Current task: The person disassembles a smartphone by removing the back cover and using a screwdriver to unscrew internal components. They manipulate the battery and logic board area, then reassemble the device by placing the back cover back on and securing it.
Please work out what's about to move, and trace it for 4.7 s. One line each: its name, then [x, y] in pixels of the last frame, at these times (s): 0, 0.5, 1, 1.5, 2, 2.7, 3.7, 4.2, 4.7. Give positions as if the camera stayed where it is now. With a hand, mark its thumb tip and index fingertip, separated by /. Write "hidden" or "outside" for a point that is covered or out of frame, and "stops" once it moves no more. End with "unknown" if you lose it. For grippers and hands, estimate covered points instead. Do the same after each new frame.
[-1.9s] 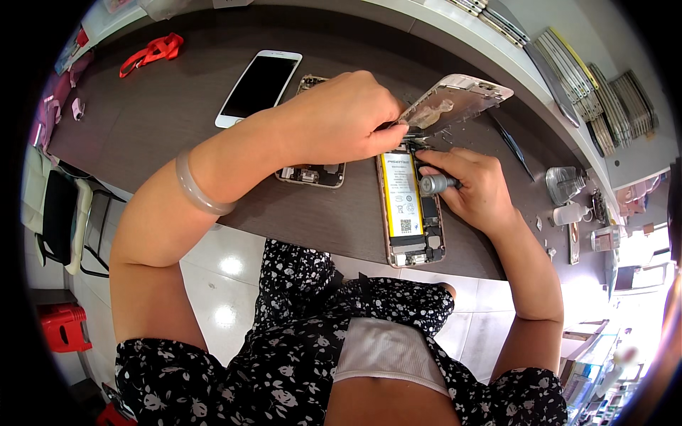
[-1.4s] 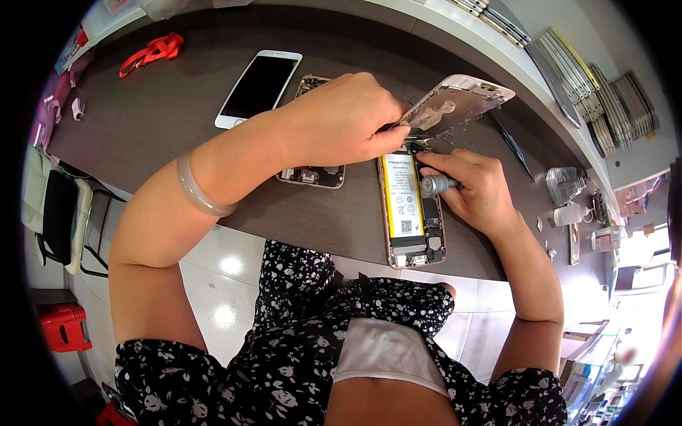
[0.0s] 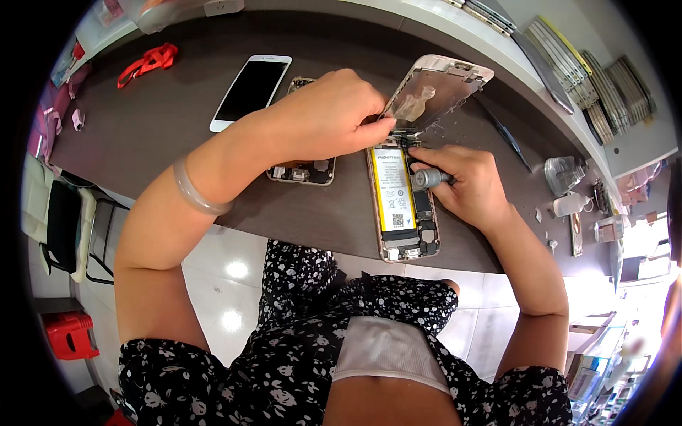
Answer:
gray precision screwdriver: [434, 178] [439, 175] [435, 177] [441, 175] [436, 178] [438, 179] [440, 175] [436, 178] [450, 168]
right hand: [434, 179]/[417, 154] [434, 179]/[418, 154] [435, 177]/[419, 154] [433, 173]/[421, 149] [430, 177]/[417, 152] [435, 179]/[416, 151] [434, 179]/[417, 149] [435, 180]/[415, 150] [438, 163]/[430, 136]

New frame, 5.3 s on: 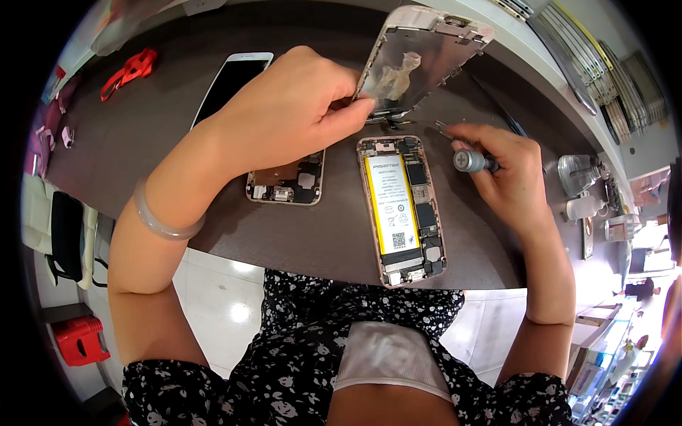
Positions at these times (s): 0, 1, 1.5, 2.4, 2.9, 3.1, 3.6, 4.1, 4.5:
white-framed phone display assembly: [420, 62] [314, 57] [329, 45] [313, 204] [305, 219] [307, 201] [295, 181] [337, 309] [359, 328]
gold phone housing: [288, 173] [288, 173] [288, 173] [343, 199] [355, 225] [357, 208] [301, 191] [330, 299] [345, 318]
gray precision screwdriver: [476, 162] [474, 150] [437, 124] [372, 265] [477, 178] [474, 181] [492, 213] stops
left hand: [365, 107]/[336, 113] [287, 80]/[279, 79] [301, 71]/[303, 62] [264, 207]/[267, 153] [287, 269]/[271, 232] [276, 241]/[297, 254] [264, 215]/[314, 233] [318, 359]/[352, 278] [345, 397]/[338, 262]
right hand: [476, 162]/[457, 131] [471, 150]/[450, 121] [412, 94]/[393, 46] [390, 256]/[363, 232] [471, 185]/[477, 164] [475, 185]/[477, 165] [299, 255]/[311, 200] [361, 350]/[349, 330] [368, 361]/[368, 334]

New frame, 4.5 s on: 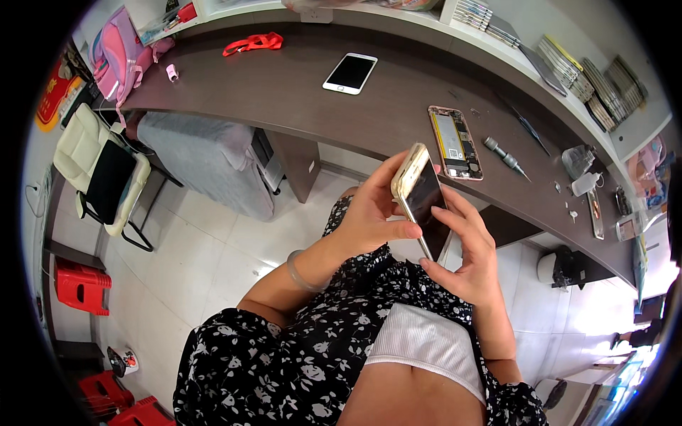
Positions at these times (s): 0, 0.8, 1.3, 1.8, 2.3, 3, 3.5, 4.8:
white-framed phone display assembly: [427, 202] [428, 211] [424, 214] [418, 212] [428, 205] [428, 219] [453, 186] [433, 212]
gold phone housing: [413, 208] [412, 216] [409, 220] [404, 218] [425, 185] [423, 210] [452, 192] [428, 202]
left hand: [420, 235]/[419, 150] [417, 242]/[418, 151] [413, 266]/[417, 150] [405, 260]/[410, 147] [408, 191]/[415, 179] [417, 211]/[421, 207] [397, 178]/[427, 178] [424, 205]/[428, 185]
right hand: [424, 261]/[433, 208] [428, 269]/[433, 219] [427, 275]/[430, 228] [417, 273]/[422, 223] [443, 237]/[426, 209] [444, 224]/[449, 211] [440, 211]/[450, 193] [443, 217]/[450, 197]

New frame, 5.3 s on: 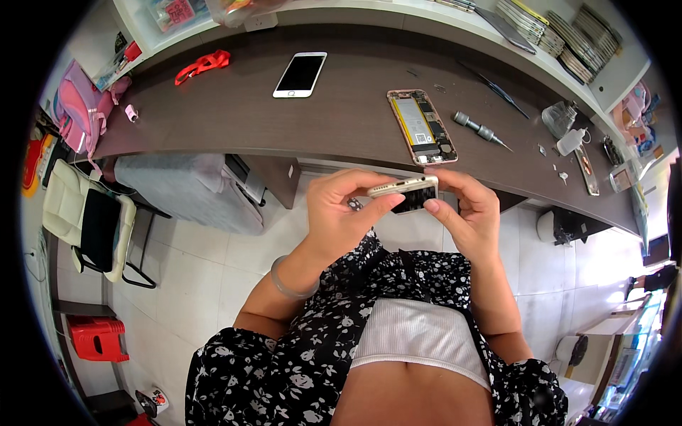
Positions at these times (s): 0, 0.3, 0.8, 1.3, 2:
white-framed phone display assembly: [411, 198] [416, 210] [408, 174] hidden hidden
gold phone housing: [405, 186] [412, 198] [411, 182] [457, 111] [474, 83]
left hand: [396, 198]/[393, 182] [403, 209]/[400, 193] [375, 186]/[377, 154] [376, 68]/[428, 96] [445, 38]/[451, 47]
right hand: [424, 202]/[427, 179] [425, 207]/[429, 189] [454, 194]/[466, 151] [498, 116]/[510, 131] [526, 128]/[520, 101]

